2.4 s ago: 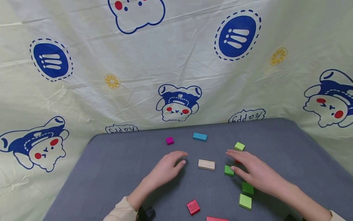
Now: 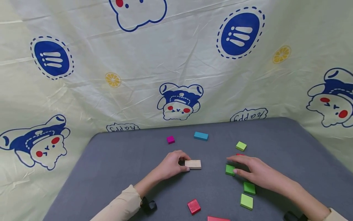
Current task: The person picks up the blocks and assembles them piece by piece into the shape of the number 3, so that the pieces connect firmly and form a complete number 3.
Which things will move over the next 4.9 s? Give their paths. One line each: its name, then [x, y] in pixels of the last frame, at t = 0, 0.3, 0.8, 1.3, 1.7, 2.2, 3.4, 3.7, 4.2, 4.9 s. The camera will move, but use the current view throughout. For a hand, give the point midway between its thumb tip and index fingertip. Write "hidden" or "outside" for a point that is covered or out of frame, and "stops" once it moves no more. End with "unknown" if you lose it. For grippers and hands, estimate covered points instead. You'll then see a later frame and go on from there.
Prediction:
green square block: [231, 170] [231, 170] [230, 170] [225, 169] [218, 165] [209, 163] [204, 164] stops
right hand: [235, 164] [235, 166] [234, 170] [229, 168] [222, 164] [213, 162] [208, 164] [212, 161] [225, 155] [242, 157]

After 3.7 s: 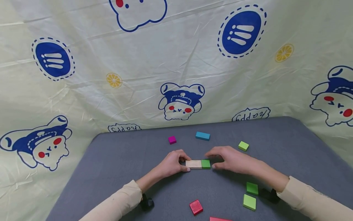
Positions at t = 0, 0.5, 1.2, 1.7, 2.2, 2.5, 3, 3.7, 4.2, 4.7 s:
red square block: [243, 156] [243, 156] [243, 156] [244, 159] [239, 158] [233, 157] [223, 156] [215, 155] [211, 155] [210, 155]
right hand: [214, 161] [227, 155] [244, 157] [246, 159] [242, 158] [236, 156] [227, 155] [218, 154] [214, 155] [213, 156]

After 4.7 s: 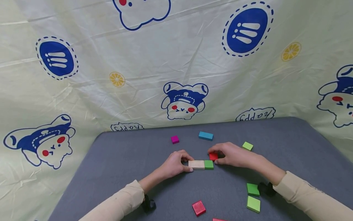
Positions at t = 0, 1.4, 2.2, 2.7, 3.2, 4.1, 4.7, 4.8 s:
green square block: [253, 190] [253, 190] [253, 190] [253, 190] [253, 190] [248, 189] [243, 188] [242, 188]
right hand: [216, 156] [214, 155] [213, 154] [224, 158] [239, 176] [253, 190] [249, 188] [248, 189]

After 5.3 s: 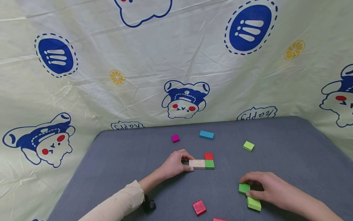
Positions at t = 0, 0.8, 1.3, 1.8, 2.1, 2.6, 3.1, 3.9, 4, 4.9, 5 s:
green square block: [244, 188] [238, 186] [226, 183] [219, 177] [215, 177] [213, 178] [212, 179] [210, 173] stops
right hand: [247, 189] [240, 187] [230, 184] [223, 177] [219, 177] [217, 179] [219, 178] [218, 173] [218, 172] [228, 162] [231, 161]

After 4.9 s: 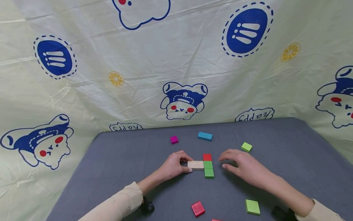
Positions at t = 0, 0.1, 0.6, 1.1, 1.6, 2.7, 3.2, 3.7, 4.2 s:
lime green square block: [247, 147] [247, 147] [246, 147] [246, 147] [246, 147] [228, 151] [216, 148] [209, 148] [208, 149]
right hand: [226, 163] [229, 162] [242, 153] [249, 148] [249, 147] [233, 150] [221, 148] [214, 148] [212, 148]

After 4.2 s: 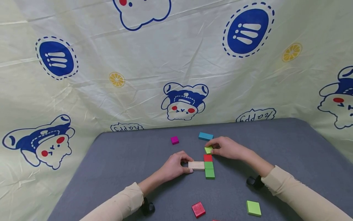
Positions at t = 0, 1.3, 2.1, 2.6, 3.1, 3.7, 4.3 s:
left hand: [200, 165] [200, 165] [200, 165] [200, 165] [200, 161] [205, 140] [206, 132]
right hand: [213, 148] [210, 147] [214, 164] [215, 166] stops

